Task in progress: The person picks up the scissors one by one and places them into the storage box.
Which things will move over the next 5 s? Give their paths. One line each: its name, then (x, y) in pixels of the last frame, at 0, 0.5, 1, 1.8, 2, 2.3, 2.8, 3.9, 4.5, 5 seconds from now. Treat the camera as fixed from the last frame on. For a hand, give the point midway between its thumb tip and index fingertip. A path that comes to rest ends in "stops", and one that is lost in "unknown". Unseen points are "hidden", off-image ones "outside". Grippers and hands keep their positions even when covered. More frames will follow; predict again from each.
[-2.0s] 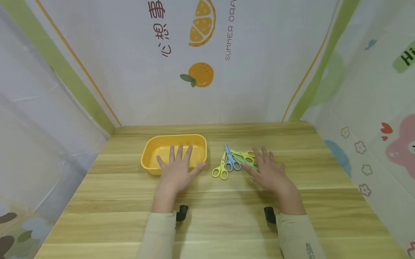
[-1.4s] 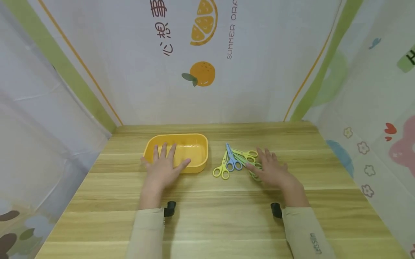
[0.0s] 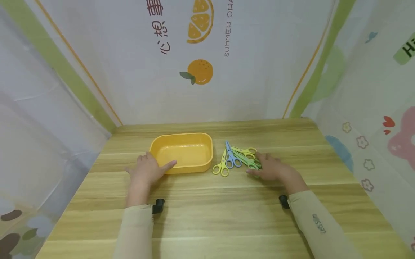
light green safety scissors: (247, 160) (247, 161) (246, 160) (249, 158) (250, 158) (251, 158) (252, 154) (248, 136) (231, 132) (221, 131)
right hand: (248, 161) (248, 164) (249, 165) (251, 161) (250, 162) (251, 163) (251, 159) (246, 142) (228, 137) (218, 136)

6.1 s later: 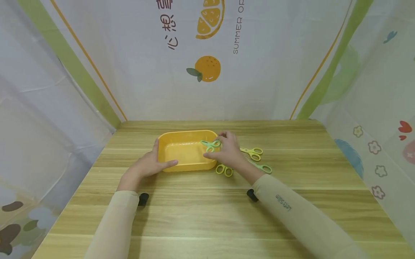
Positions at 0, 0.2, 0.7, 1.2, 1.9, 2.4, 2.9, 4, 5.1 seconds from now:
light green safety scissors: (210, 145) (210, 147) (207, 149) (198, 155) stops
right hand: (205, 149) (204, 152) (203, 152) (202, 151) (213, 145) (231, 139) (245, 143) (250, 152) (250, 155)

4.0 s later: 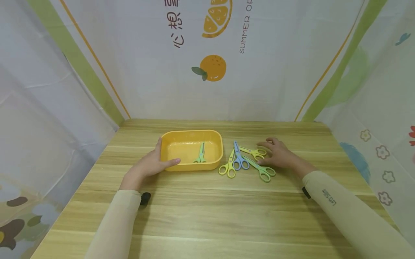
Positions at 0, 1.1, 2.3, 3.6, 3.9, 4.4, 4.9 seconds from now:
yellow safety scissors: (254, 152) (254, 152) (252, 149) (251, 141) (250, 139) (246, 134) (235, 130)
right hand: (254, 153) (254, 156) (252, 152) (251, 147) (251, 144) (246, 139) (235, 136)

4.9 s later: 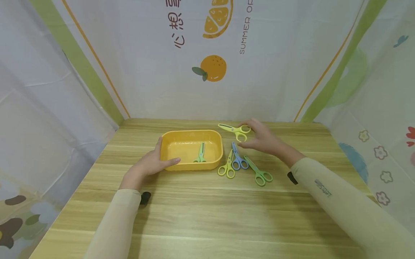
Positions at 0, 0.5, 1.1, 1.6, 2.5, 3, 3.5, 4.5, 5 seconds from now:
yellow safety scissors: (235, 130) (223, 128) (207, 130) (203, 140) (199, 148) (194, 149) (192, 155) stops
right hand: (235, 136) (222, 134) (206, 136) (201, 145) (196, 152) (190, 152) (188, 146) (188, 145) (195, 144)

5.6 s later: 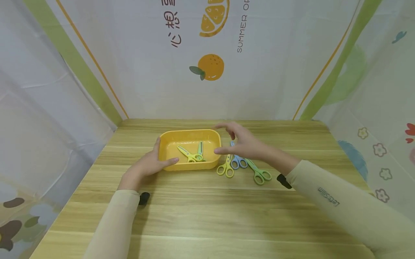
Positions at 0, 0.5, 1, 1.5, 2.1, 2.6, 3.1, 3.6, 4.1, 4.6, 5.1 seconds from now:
right hand: (211, 140) (228, 143) (243, 153) (251, 169) (254, 176) (255, 178) (254, 179) (258, 177) (256, 180) (251, 177) (254, 176)

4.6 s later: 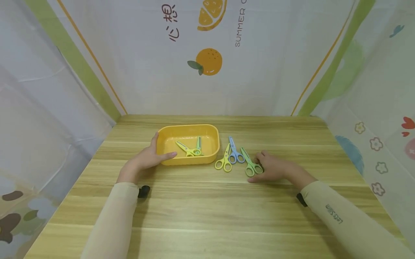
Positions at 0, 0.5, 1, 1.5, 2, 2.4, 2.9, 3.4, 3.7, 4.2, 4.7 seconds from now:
light green safety scissors: (250, 163) (254, 161) (256, 153) (254, 145) (248, 139) (242, 134) (235, 132) (226, 131) (223, 132) (220, 132) (213, 133)
right hand: (249, 172) (252, 171) (254, 161) (252, 154) (246, 146) (241, 142) (234, 140) (225, 140) (221, 140) (218, 141) (211, 140)

